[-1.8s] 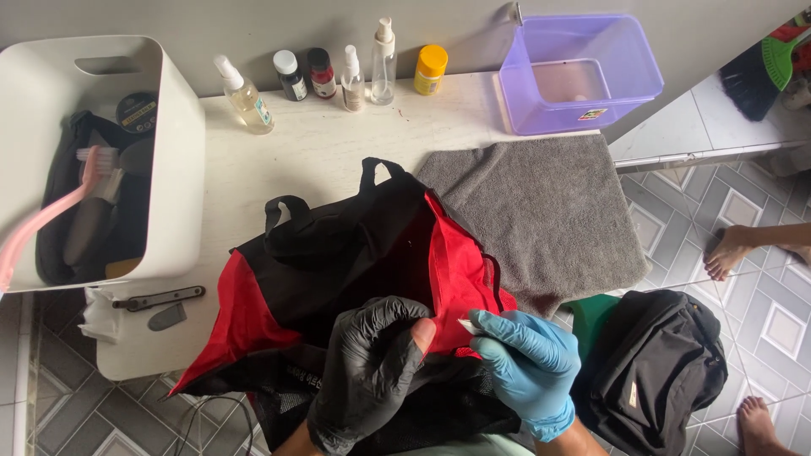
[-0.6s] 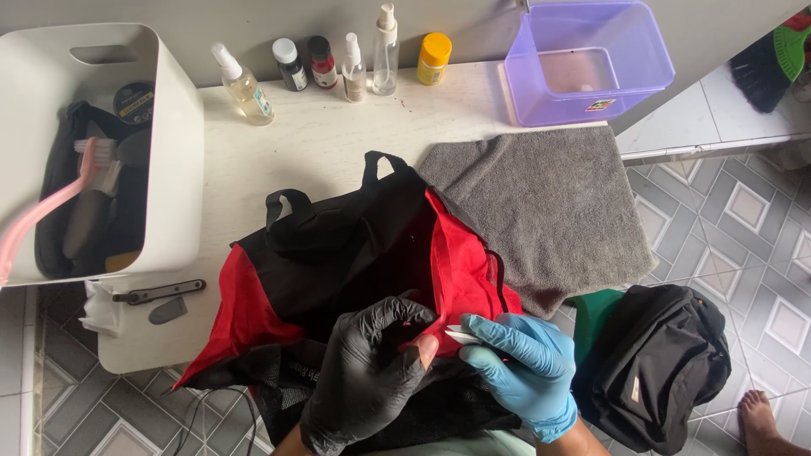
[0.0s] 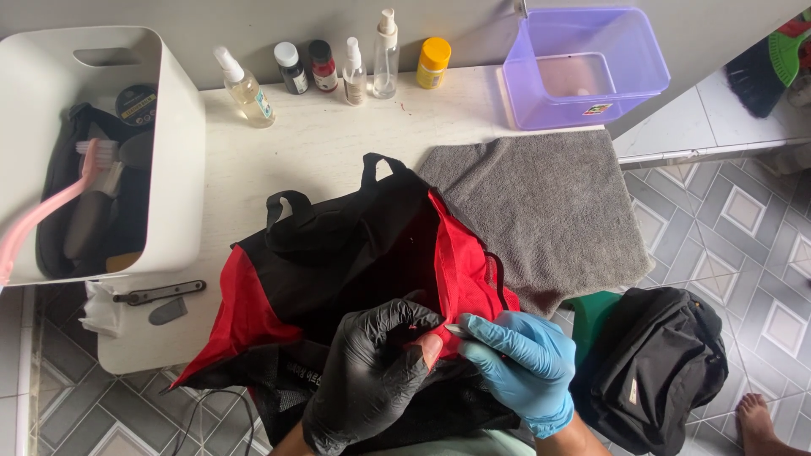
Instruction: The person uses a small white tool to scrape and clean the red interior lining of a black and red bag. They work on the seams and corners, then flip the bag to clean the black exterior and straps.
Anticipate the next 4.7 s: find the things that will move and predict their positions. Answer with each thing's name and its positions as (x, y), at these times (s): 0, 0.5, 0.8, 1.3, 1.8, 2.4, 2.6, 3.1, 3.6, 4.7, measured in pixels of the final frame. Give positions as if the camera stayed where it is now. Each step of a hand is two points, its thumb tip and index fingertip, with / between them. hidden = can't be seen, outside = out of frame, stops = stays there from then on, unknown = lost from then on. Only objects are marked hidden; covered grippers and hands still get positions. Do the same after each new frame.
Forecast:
left hand: (436, 343)/(440, 341) (434, 344)/(439, 336) (436, 345)/(439, 338) (434, 342)/(437, 338) (433, 343)/(438, 344) (438, 346)/(441, 326) (437, 345)/(442, 332) (429, 344)/(436, 331) (433, 333)/(437, 337) (442, 341)/(456, 324)
right hand: (454, 347)/(467, 322) (457, 354)/(472, 323) (456, 354)/(472, 321) (459, 356)/(474, 322) (458, 353)/(472, 321) (452, 350)/(464, 325) (456, 356)/(471, 323) (461, 357)/(476, 319) (459, 346)/(474, 305) (454, 342)/(473, 313)

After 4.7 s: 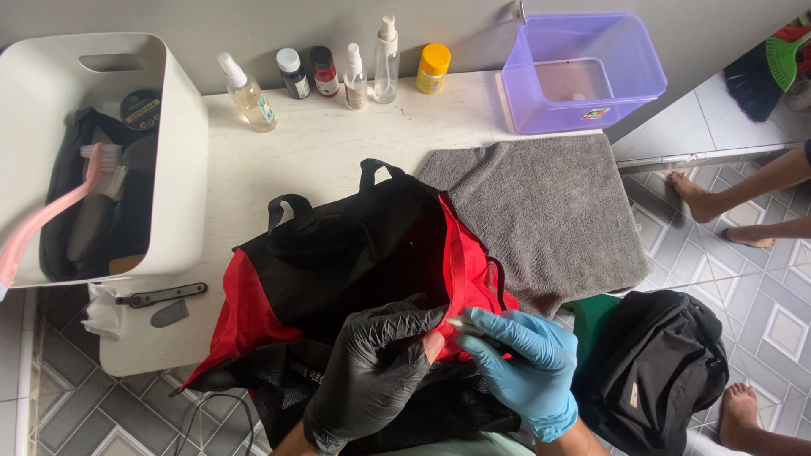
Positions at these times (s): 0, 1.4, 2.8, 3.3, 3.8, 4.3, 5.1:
left hand: (441, 342)/(455, 325) (442, 350)/(447, 328) (419, 331)/(417, 275) (428, 317)/(430, 299) (440, 338)/(437, 303) (438, 343)/(441, 307) (440, 344)/(440, 311)

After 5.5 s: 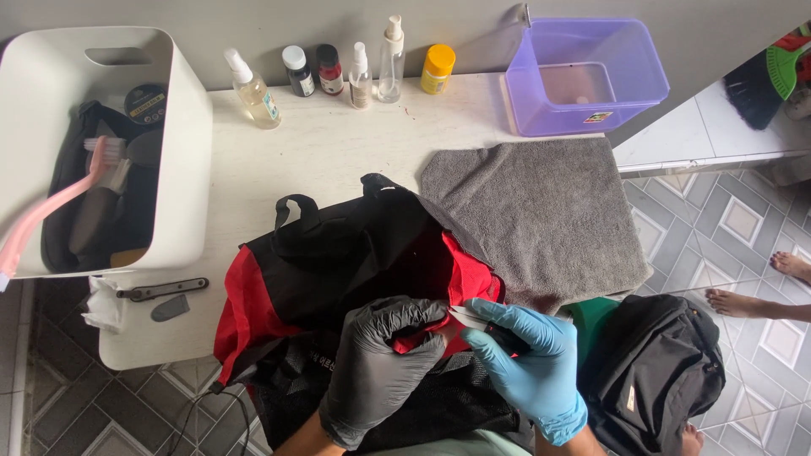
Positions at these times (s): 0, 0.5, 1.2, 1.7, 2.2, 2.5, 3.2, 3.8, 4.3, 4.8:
small thread snips with black handle: (483, 326) (483, 329) (482, 332) (482, 333) (514, 314) (525, 295) (491, 323) (485, 324) (489, 327) (490, 330)
left hand: (445, 343)/(445, 317) (440, 336)/(446, 315) (441, 338)/(446, 317) (441, 341)/(447, 320) (440, 329)/(437, 315) (434, 329)/(427, 301) (438, 336)/(438, 310) (435, 345)/(443, 312) (438, 346)/(439, 305) (456, 351)/(449, 311)
right hand: (465, 337)/(474, 309) (460, 347)/(470, 309) (470, 349)/(477, 313) (461, 353)/(471, 311) (495, 330)/(506, 295) (526, 315)/(523, 270) (469, 342)/(479, 299) (468, 340)/(476, 301) (470, 343)/(478, 303) (478, 340)/(477, 310)

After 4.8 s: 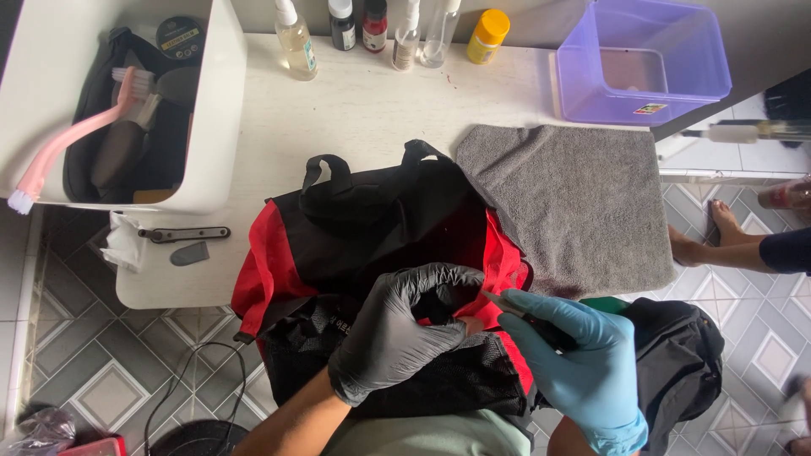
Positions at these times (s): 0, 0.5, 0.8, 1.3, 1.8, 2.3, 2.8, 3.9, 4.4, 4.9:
small thread snips with black handle: (521, 315) (525, 314) (537, 314) (526, 312) (526, 313) (498, 320) (479, 322) (471, 324) (521, 312) (530, 312)
left hand: (488, 333)/(485, 291) (487, 333)/(488, 290) (484, 333)/(486, 293) (479, 336)/(481, 289) (476, 324)/(479, 281) (482, 339)/(478, 311) (458, 314)/(459, 310) (454, 306)/(455, 306) (403, 221)/(407, 211) (459, 223)/(453, 239)
right hand: (505, 325)/(510, 294) (508, 326)/(508, 291) (522, 324)/(526, 284) (510, 328)/(511, 290) (504, 331)/(512, 291) (481, 336)/(503, 288) (466, 342)/(476, 298) (462, 345)/(464, 291) (511, 330)/(517, 287) (515, 325)/(524, 291)

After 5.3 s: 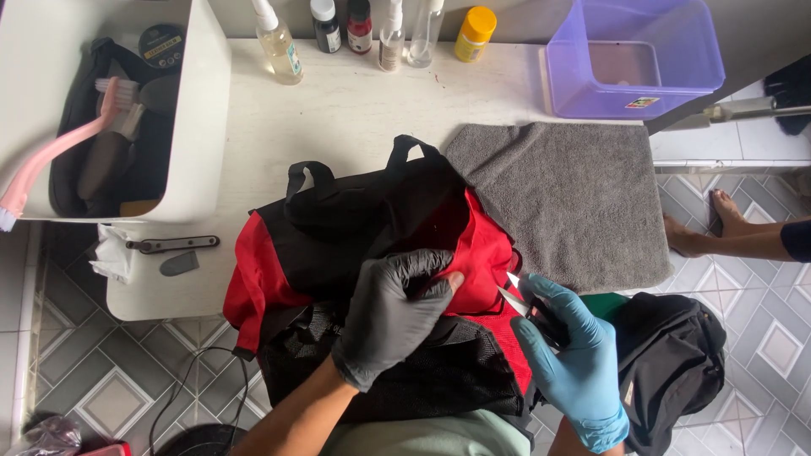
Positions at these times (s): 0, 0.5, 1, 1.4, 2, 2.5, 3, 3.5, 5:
black and red tote bag: (378, 281) (377, 282) (377, 284) (379, 284) (378, 283) (375, 288) (366, 308) (349, 313) (365, 316)
small thread snips with black handle: (531, 309) (521, 319) (530, 321) (519, 317) (529, 312) (524, 298) (515, 304) (518, 298) (552, 283)
left hand: (458, 281)/(451, 268) (482, 323)/(483, 284) (487, 325)/(484, 291) (490, 330)/(491, 293) (488, 327)/(490, 290) (459, 315)/(490, 303) (468, 279)/(471, 256) (469, 260)/(452, 261) (386, 233)/(407, 222)
right hand: (515, 328)/(532, 280) (507, 337)/(517, 293) (512, 336)/(520, 299) (504, 334)/(516, 295) (516, 325)/(518, 291) (498, 310)/(496, 288) (503, 323)/(490, 289) (490, 326)/(481, 296) (542, 303)/(526, 299)

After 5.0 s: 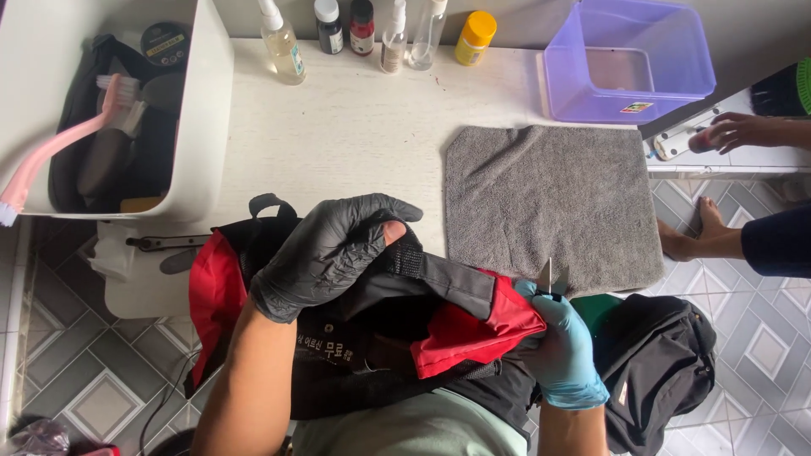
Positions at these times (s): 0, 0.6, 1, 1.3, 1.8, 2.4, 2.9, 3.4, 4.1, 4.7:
black and red tote bag: (367, 317) (370, 323) (384, 331) (389, 333) (388, 327) (393, 327) (394, 325) (383, 333) (379, 353) (377, 363)
small thread snips with black handle: (551, 288) (531, 300) (571, 297) (570, 294) (583, 297) (588, 305) (597, 314) (598, 315) (598, 339) (585, 360)
left hand: (394, 234)/(413, 224) (415, 254)/(431, 238) (360, 268)/(358, 255) (351, 253)/(365, 253) (363, 296)/(386, 241) (331, 233)/(336, 245) (313, 142)/(304, 127) (269, 260)/(255, 275) (237, 273)/(259, 269) (263, 326)/(268, 305)
right hand: (542, 307)/(526, 303) (497, 317)/(491, 303) (546, 312)/(536, 296) (548, 310)/(538, 296) (562, 310)/(551, 294) (564, 318)/(555, 306) (576, 329)/(576, 307) (577, 331)/(565, 310) (581, 355)/(586, 344) (567, 385)/(556, 363)

